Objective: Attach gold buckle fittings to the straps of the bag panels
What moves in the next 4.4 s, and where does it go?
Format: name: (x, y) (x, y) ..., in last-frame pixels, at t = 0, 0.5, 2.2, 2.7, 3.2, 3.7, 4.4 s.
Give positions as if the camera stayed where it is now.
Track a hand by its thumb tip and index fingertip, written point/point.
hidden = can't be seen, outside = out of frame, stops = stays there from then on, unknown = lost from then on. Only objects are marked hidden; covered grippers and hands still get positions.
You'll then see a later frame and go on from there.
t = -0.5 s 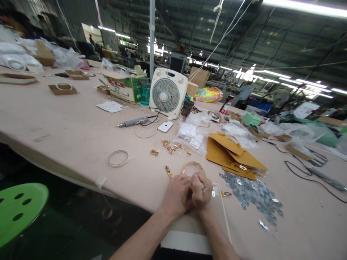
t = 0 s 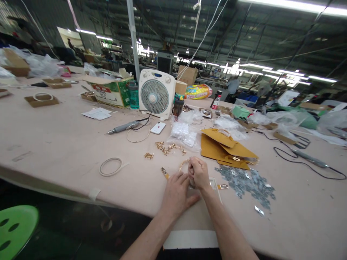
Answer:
mustard bag panel with beige backing: (192, 215) (192, 216) (245, 224) (197, 220) (196, 216) (193, 212) (191, 215)
short metal cylinder tool: hidden hidden (226, 204) (207, 201) (177, 191) (174, 185) (173, 186)
left hand: (198, 196)/(195, 179) (196, 196)/(194, 181) (182, 176)/(180, 170) (175, 186)/(176, 176) (175, 186)/(178, 178) (174, 192)/(178, 186) (177, 196)/(178, 185)
right hand: (192, 157)/(192, 168) (198, 165)/(198, 179) (222, 197)/(213, 202) (217, 182)/(211, 190) (188, 177)/(182, 188) (179, 170)/(175, 181) (177, 163)/(175, 175)

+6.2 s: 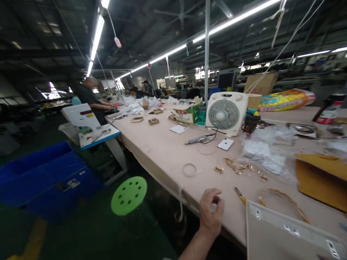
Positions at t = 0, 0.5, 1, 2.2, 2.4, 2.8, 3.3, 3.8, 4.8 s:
mustard bag panel with beige backing: (296, 242) (296, 242) (296, 242) outside (301, 258) (295, 256) (294, 248) stops
curled strip of beige tape: (181, 204) (180, 210) (204, 212) outside outside outside (266, 254) outside outside
left hand: (219, 202)/(219, 193) (178, 184)/(173, 178) (207, 206)/(210, 193) outside (272, 257)/outside (273, 253)/(278, 257) (263, 249)/(262, 215) (274, 256)/outside (266, 251)/outside

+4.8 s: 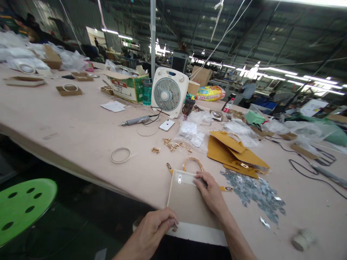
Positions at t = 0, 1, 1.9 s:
curled strip of beige tape: (172, 227) (174, 228) (165, 248)
left hand: (176, 219)/(177, 232) (174, 224)/(183, 197) (170, 244)/(171, 253)
right hand: (196, 180)/(196, 176) (179, 224)/(174, 222) (183, 178)/(183, 180)

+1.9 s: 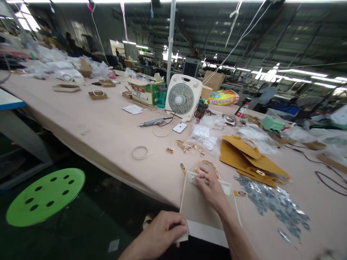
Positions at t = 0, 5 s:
curled strip of beige tape: (182, 234) (134, 180)
left hand: (187, 231)/(187, 239) (177, 193)/(175, 206)

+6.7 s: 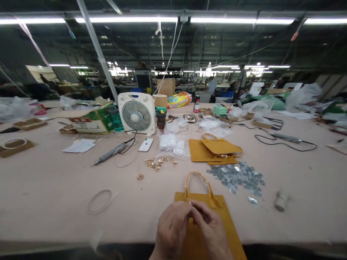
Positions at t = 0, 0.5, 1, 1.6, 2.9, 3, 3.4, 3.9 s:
mustard bag panel with handle and straps: (205, 224) (205, 224) (205, 224) (208, 238) (197, 210) (196, 208) (187, 208) (183, 203)
gold buckle fitting: (190, 203) (214, 226) (219, 255) (198, 198) (180, 203) (178, 201) (168, 204) hidden
left hand: (186, 213)/(192, 208) (216, 238)/(217, 220) outside/(221, 244) (186, 201)/(184, 199) (171, 200)/(177, 194) (171, 200)/(177, 195) (156, 195)/(164, 191) (145, 199)/(158, 194)
right hand: (190, 209)/(188, 204) (219, 227)/(210, 221) unknown

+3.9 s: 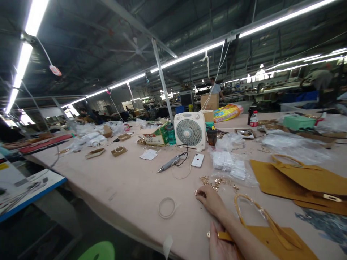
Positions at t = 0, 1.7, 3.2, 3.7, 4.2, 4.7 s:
mustard bag panel with handle and straps: (268, 249) outside outside outside outside outside
gold buckle fitting: hidden (246, 241) hidden hidden (234, 228) (234, 228)
gold buckle fitting: (196, 193) outside (287, 252) (280, 251) (283, 250) (271, 231)
left hand: (213, 221)/(227, 220) (213, 222)/(227, 217) (260, 227)/(263, 226) (264, 231)/(262, 227) (263, 214)/(273, 221) (262, 234)/(258, 216)
right hand: (200, 197)/(198, 195) outside/(338, 228) (293, 255)/(282, 250) (284, 254)/(276, 252) (289, 257)/(281, 254) (270, 226)/(264, 222)

